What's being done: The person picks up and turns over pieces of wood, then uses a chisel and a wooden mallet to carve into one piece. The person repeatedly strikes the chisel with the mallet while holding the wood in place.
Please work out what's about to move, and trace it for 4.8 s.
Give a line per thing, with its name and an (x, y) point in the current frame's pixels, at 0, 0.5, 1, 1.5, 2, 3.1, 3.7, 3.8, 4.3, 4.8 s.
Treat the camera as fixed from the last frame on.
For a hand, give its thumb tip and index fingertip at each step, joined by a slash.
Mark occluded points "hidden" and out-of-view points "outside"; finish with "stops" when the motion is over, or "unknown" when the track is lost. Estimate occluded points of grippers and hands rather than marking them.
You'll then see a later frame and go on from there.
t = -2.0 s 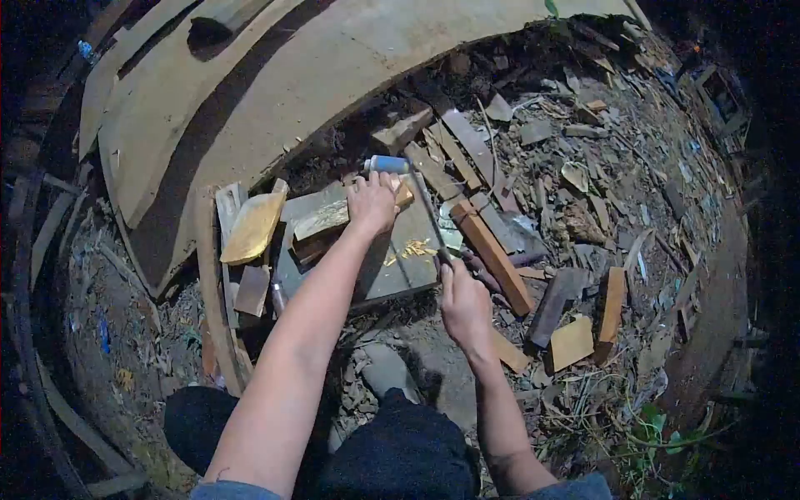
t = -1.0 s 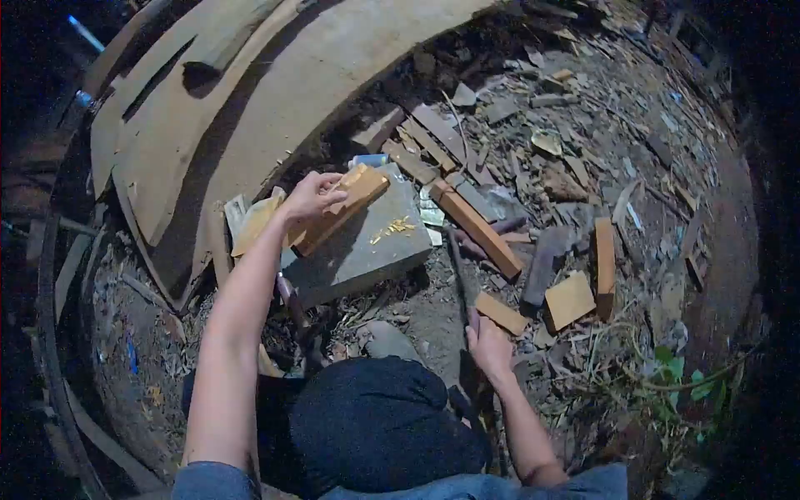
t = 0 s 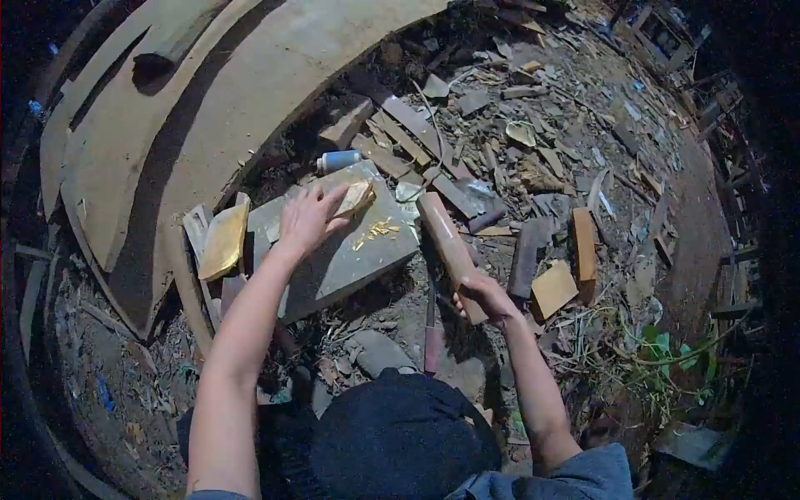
long brown wooden bar: (451, 255) (418, 234) (419, 220) (421, 175) (438, 133) (424, 229) (462, 242) (454, 238) (433, 153) (406, 197)
plain orange wooden block: (338, 219) (320, 228) (320, 228) (320, 228) (320, 228) (320, 228) (329, 226) (330, 224) (320, 231) (320, 231)
left hand: (341, 222)/(342, 187) (352, 212)/(350, 180) (351, 224)/(348, 177) (351, 222)/(336, 189) (351, 223)/(334, 189) (354, 219)/(336, 185) (350, 211)/(339, 180) stops
right hand: (465, 280)/(458, 282) (425, 289)/(433, 267) (418, 269)/(439, 239) (423, 235)/(447, 217) (425, 206)/(447, 186) (436, 273)/(447, 253) (454, 288)/(472, 273) (448, 286)/(468, 268) (418, 225)/(444, 198) (420, 245)/(441, 221)

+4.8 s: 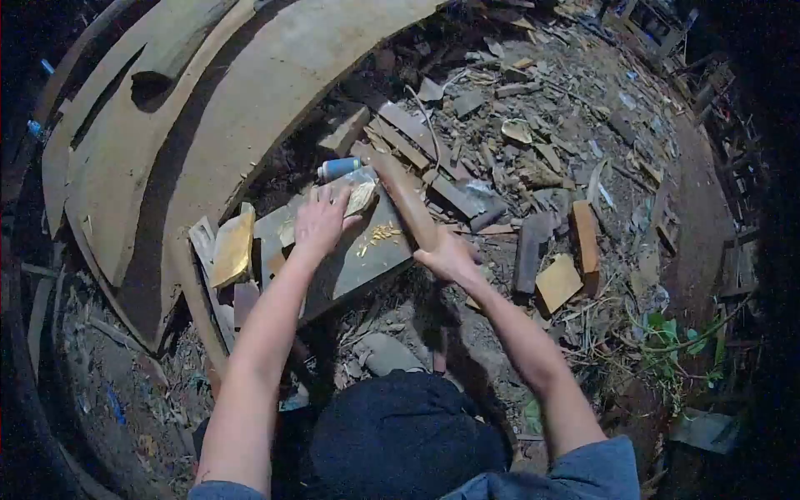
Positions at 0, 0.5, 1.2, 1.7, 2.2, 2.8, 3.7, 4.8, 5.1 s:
long brown wooden bar: (405, 200) (418, 220) (442, 253) (485, 281) (502, 285) (491, 300) stops
thin wood slab with rough pale face: (332, 210) (332, 211) (327, 210) (336, 235) (345, 248) (392, 278) (369, 266) (347, 269) (324, 284)
plain orange wooden block: (324, 237) (324, 237) (338, 234) (391, 274) stops
wooden block with carved mortise: (585, 244) (585, 244) (585, 244) (585, 244) (585, 244) (585, 244) (585, 244) (562, 247) (514, 250)
left hand: (358, 218)/(347, 188) (353, 214)/(341, 183) (352, 219)/(345, 180) (355, 206)/(362, 208) (357, 206)/(364, 232) (419, 257)/(413, 267) (392, 234)/(381, 258) (364, 260)/(351, 244) (338, 275)/(323, 266)
right hand: (422, 246)/(442, 222) (435, 260)/(449, 229) (442, 306)/(462, 283) (472, 323)/(489, 303) (489, 323)/(511, 310) (447, 238)/(429, 244) (495, 249)/(482, 253) (582, 255)/(562, 250) (533, 264)/(529, 255)

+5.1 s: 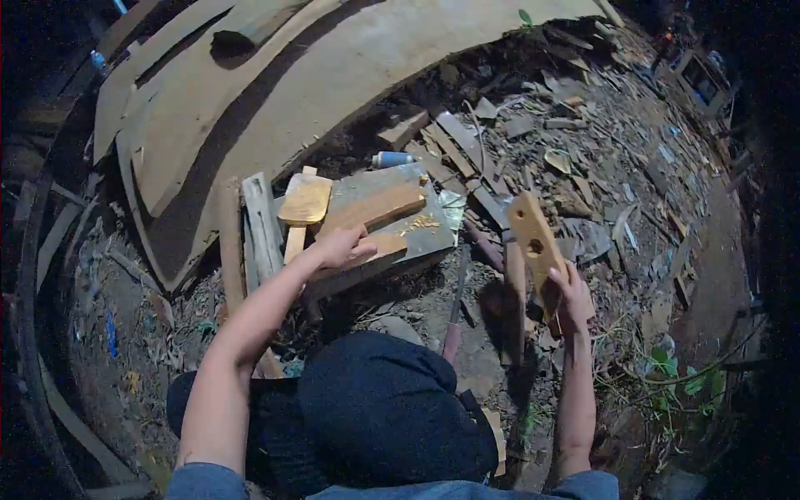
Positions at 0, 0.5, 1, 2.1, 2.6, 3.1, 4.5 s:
thin wood slab with rough pale face: (360, 254) (349, 273) (355, 279) (240, 270) (245, 271) (247, 298) (247, 298)
wooden block with carved mortise: (539, 252) (408, 239) (386, 205) (384, 219) stops
wooden-handled chisel: (308, 300) (308, 300) (308, 300) (308, 300) (296, 273) (307, 191) (385, 165)
left hand: (375, 249)/(362, 240) (376, 271)/(362, 255) (372, 271)/(355, 272) (237, 258)/(232, 252) (241, 277)/(231, 258) (227, 248)/(224, 223) (419, 155)/(406, 166)
right hand: (554, 270)/(551, 265) (458, 259)/(449, 232) (440, 219)/(424, 191) (373, 289)/(335, 280) (316, 302)/(290, 306) (289, 227)/(290, 197) (478, 294)/(483, 294)

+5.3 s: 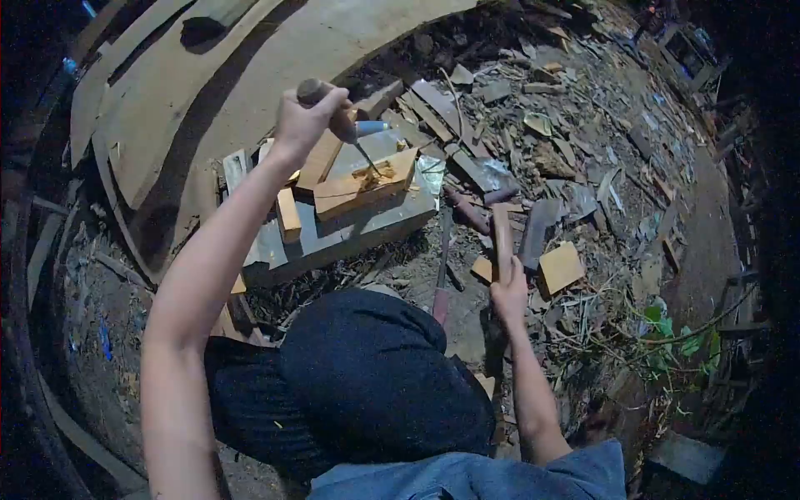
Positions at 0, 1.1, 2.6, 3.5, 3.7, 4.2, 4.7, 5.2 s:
long brown wooden bar: (502, 250) (481, 263) (493, 257) stops
wooden-handled chisel: (340, 122) (338, 124) (330, 122) (351, 115) (357, 114) (351, 116) stops
dark wooden mallet block: (538, 234) (538, 234) (486, 269) (461, 292) stops
left hand: (342, 89)/(341, 97) (358, 81)/(351, 99) (343, 82)/(333, 97) (379, 90)/(356, 81) (388, 90)/(366, 78) (382, 90)/(357, 79) (376, 87)/(355, 75) (364, 94)/(349, 90)
right hand: (497, 282)/(516, 256) (476, 284)/(483, 290) (493, 273)/(481, 275) (501, 430)/(502, 429) (497, 436)/(498, 435) (500, 436)/(501, 434) (512, 436)/(511, 433) (466, 318)/(488, 292)

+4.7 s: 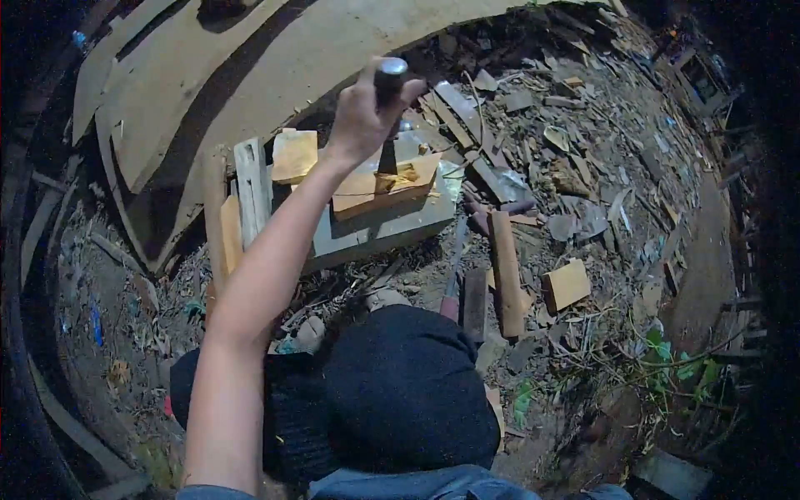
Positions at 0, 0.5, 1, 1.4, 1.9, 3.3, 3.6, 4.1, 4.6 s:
wooden-handled chisel: (389, 112) (388, 117) (398, 124) (362, 110) (386, 106) (320, 159) (325, 135) (375, 111) (384, 103)
dark wooden mallet block: (475, 304) (475, 304) (488, 295) (493, 289) (490, 293) (487, 282) stops
left hand: (423, 90)/(398, 73) (408, 95)/(388, 88) (434, 108)/(414, 109) (387, 68)/(381, 87) (418, 71)/(407, 87) (267, 128)/(277, 142) (283, 78)/(288, 99) (379, 56)/(368, 75) (404, 57)/(396, 75)
right hand: (510, 446)/(509, 443) (477, 330)/(501, 306) (491, 302)/(475, 306) (503, 293)/(477, 298) (505, 295)/(478, 295) (489, 288)/(472, 296) (484, 289)/(466, 296) stops

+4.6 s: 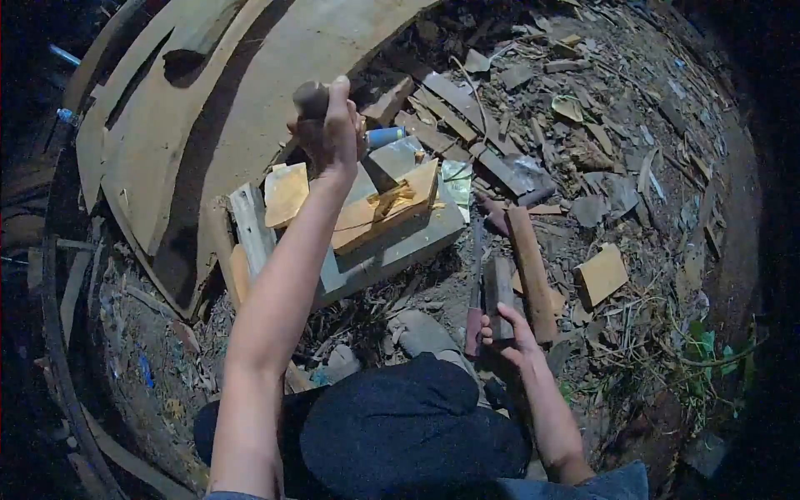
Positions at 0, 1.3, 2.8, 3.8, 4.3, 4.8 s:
wooden block with carved mortise: (386, 206) (386, 206) (386, 206) (377, 221) stops
wooden-handled chisel: (338, 135) (369, 135) (331, 141) (318, 155) (332, 148) (326, 152)
dark wooden mallet block: (499, 297) (358, 64) (432, 130) (418, 167) (418, 165) (289, 93)
left hand: (344, 76)/(343, 100) (392, 89)/(386, 84) (323, 94)/(327, 108) (281, 92)/(296, 122) (314, 89)/(319, 115) (341, 115)/(326, 113)
right hand: (502, 304)/(488, 312) (394, 104)/(394, 38) (427, 156)/(453, 117) (415, 190)/(433, 149) (414, 192)/(433, 153) (314, 112)/(306, 44)

